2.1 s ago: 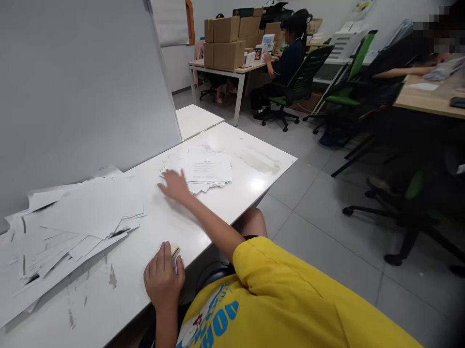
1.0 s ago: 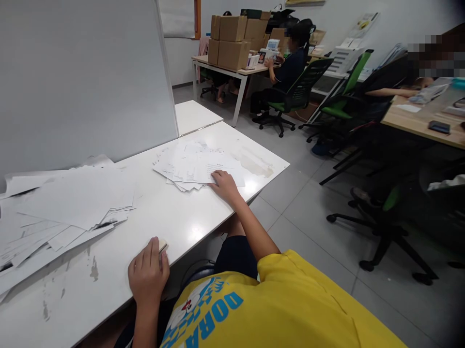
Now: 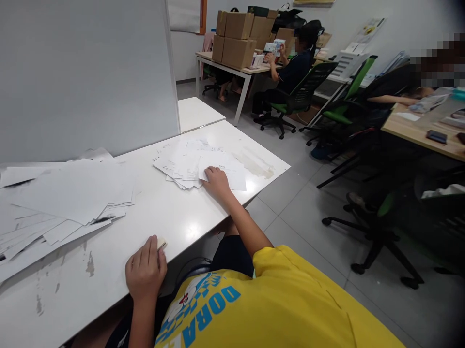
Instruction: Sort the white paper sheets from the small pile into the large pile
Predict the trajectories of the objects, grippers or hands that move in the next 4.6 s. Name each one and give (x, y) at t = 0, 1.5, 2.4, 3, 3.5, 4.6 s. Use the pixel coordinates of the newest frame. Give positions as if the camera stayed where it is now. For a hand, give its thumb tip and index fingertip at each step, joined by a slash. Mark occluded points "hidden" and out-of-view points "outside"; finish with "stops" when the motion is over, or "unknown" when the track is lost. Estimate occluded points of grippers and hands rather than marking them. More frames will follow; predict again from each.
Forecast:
cream stapler: (157, 246) (154, 255) (154, 255) (154, 255) (157, 252) (152, 261)
white sheets with one printed line: (222, 170) (219, 204) (204, 201) (200, 227) (192, 237) (101, 182)
left hand: (160, 251)/(156, 234) (199, 216)/(196, 214) (179, 209)/(166, 205) (143, 245)/(132, 231) (168, 264)/(158, 255) (158, 270)/(156, 258)

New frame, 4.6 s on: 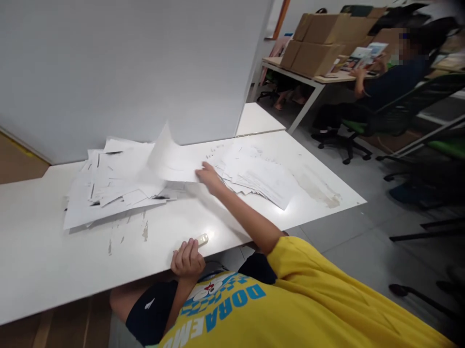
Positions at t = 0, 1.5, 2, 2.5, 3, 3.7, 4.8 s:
white sheets with one printed line: (174, 160) (158, 171) stops
white sheets with bold logo: (264, 179) (278, 171) (243, 215) (249, 236) (245, 236) (236, 239) (247, 244)
left hand: (196, 252)/(197, 241) (193, 246)/(194, 238) (243, 239)/(235, 221) (231, 246)/(229, 242) (207, 258)/(206, 236) (198, 257)/(213, 242) (201, 252)/(209, 236)
right hand: (197, 171)/(195, 166) (300, 187)/(288, 190) (272, 222)/(265, 221) (256, 241)/(255, 245) (251, 245)/(249, 248) (240, 249)/(235, 235) (247, 254)/(249, 236)

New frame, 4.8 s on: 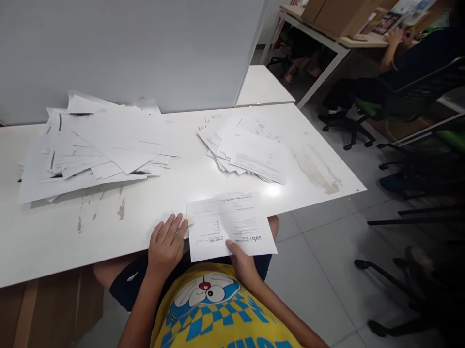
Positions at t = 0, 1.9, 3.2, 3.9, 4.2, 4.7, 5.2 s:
cream stapler: (179, 226) (173, 221) (178, 215) (170, 221) stops
white sheets with bold logo: (230, 226) (123, 137) stops
white sheets with blank back: (259, 157) (259, 157) (267, 150) (250, 182) (250, 193) (251, 207) (255, 188)
left hand: (179, 234)/(188, 220) (173, 232)/(183, 219) (174, 227)/(180, 216) (228, 221)/(209, 191) (220, 193)/(215, 179) (215, 193)/(213, 181) (203, 186)/(209, 179)
right hand: (229, 237)/(233, 218) (152, 143)/(148, 144) (238, 155)/(238, 151) (283, 188)/(274, 186) (278, 206)/(281, 203) (282, 196)/(282, 200) (278, 205)/(281, 204)

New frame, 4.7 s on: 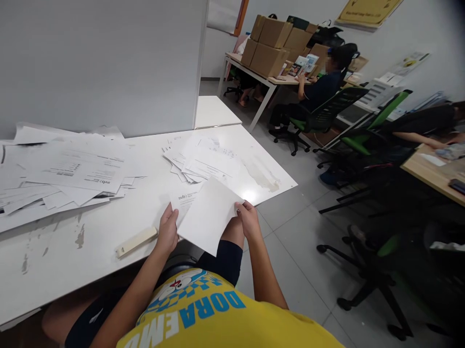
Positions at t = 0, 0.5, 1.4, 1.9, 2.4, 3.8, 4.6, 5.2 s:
white sheets with blank back: (209, 215) (209, 198) (209, 215) (198, 230) (194, 229) (69, 168) (107, 165) (107, 165)
white sheets with printed table: hidden hidden (214, 167) (214, 167) (214, 167) (214, 167) (218, 162) (205, 211)
left hand: (179, 208)/(178, 198) (168, 204)/(175, 197) (188, 225)/(185, 210) (140, 248)/(141, 233) (138, 258)/(144, 235) (129, 259)/(137, 237) (134, 251)/(137, 234) (181, 225)/(177, 206)
right hand: (235, 202)/(236, 206) (233, 210)/(236, 209) (226, 202)/(224, 200) (216, 214)/(216, 213) (211, 212)/(211, 211) (116, 171)/(123, 158) (228, 174)/(222, 177) (225, 212)/(225, 201)

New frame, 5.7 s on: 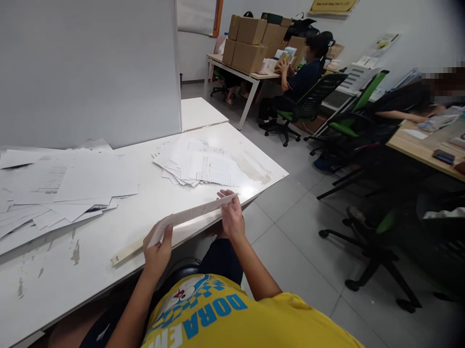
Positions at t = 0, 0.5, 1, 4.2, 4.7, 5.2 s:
cream stapler: (129, 253) (129, 253) (129, 253) (138, 247) stops
white sheets with printed table: (193, 214) (193, 212) (186, 237) (86, 186) stops
left hand: (173, 225)/(169, 217) (172, 227)/(162, 215) (163, 270)/(161, 253) (153, 255)/(153, 239) stops
right hand: (222, 205)/(222, 196) (220, 209)/(218, 205) (213, 226)/(207, 219) unknown

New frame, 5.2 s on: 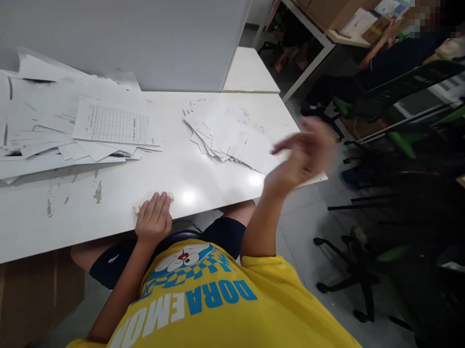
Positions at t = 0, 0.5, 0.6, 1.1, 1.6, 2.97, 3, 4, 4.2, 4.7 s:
cream stapler: (153, 203) (150, 204) (151, 202) (151, 203) (151, 203) (151, 203) (151, 203) (155, 206) (158, 201) (159, 191)
white sheets with printed table: (246, 144) (244, 144) (245, 143) (244, 146) (229, 157) (223, 168) (222, 167) (208, 203) (207, 203) (204, 199)
left hand: (167, 213)/(170, 197) (165, 211)/(168, 197) (165, 211)/(170, 199) (216, 198)/(230, 193) (198, 169)/(201, 157) (197, 181)/(194, 167) (196, 180)/(191, 167) (157, 215)/(162, 198) (161, 217)/(166, 200) (155, 205)/(166, 187)
right hand: (274, 143)/(270, 122) (233, 152)/(229, 147) (235, 151)/(229, 147) (229, 153)/(230, 145) (228, 175)/(220, 168) (248, 164)/(248, 155) (247, 164)/(246, 155) (234, 196)/(228, 189) (233, 197)/(228, 190) (232, 191)/(227, 182)

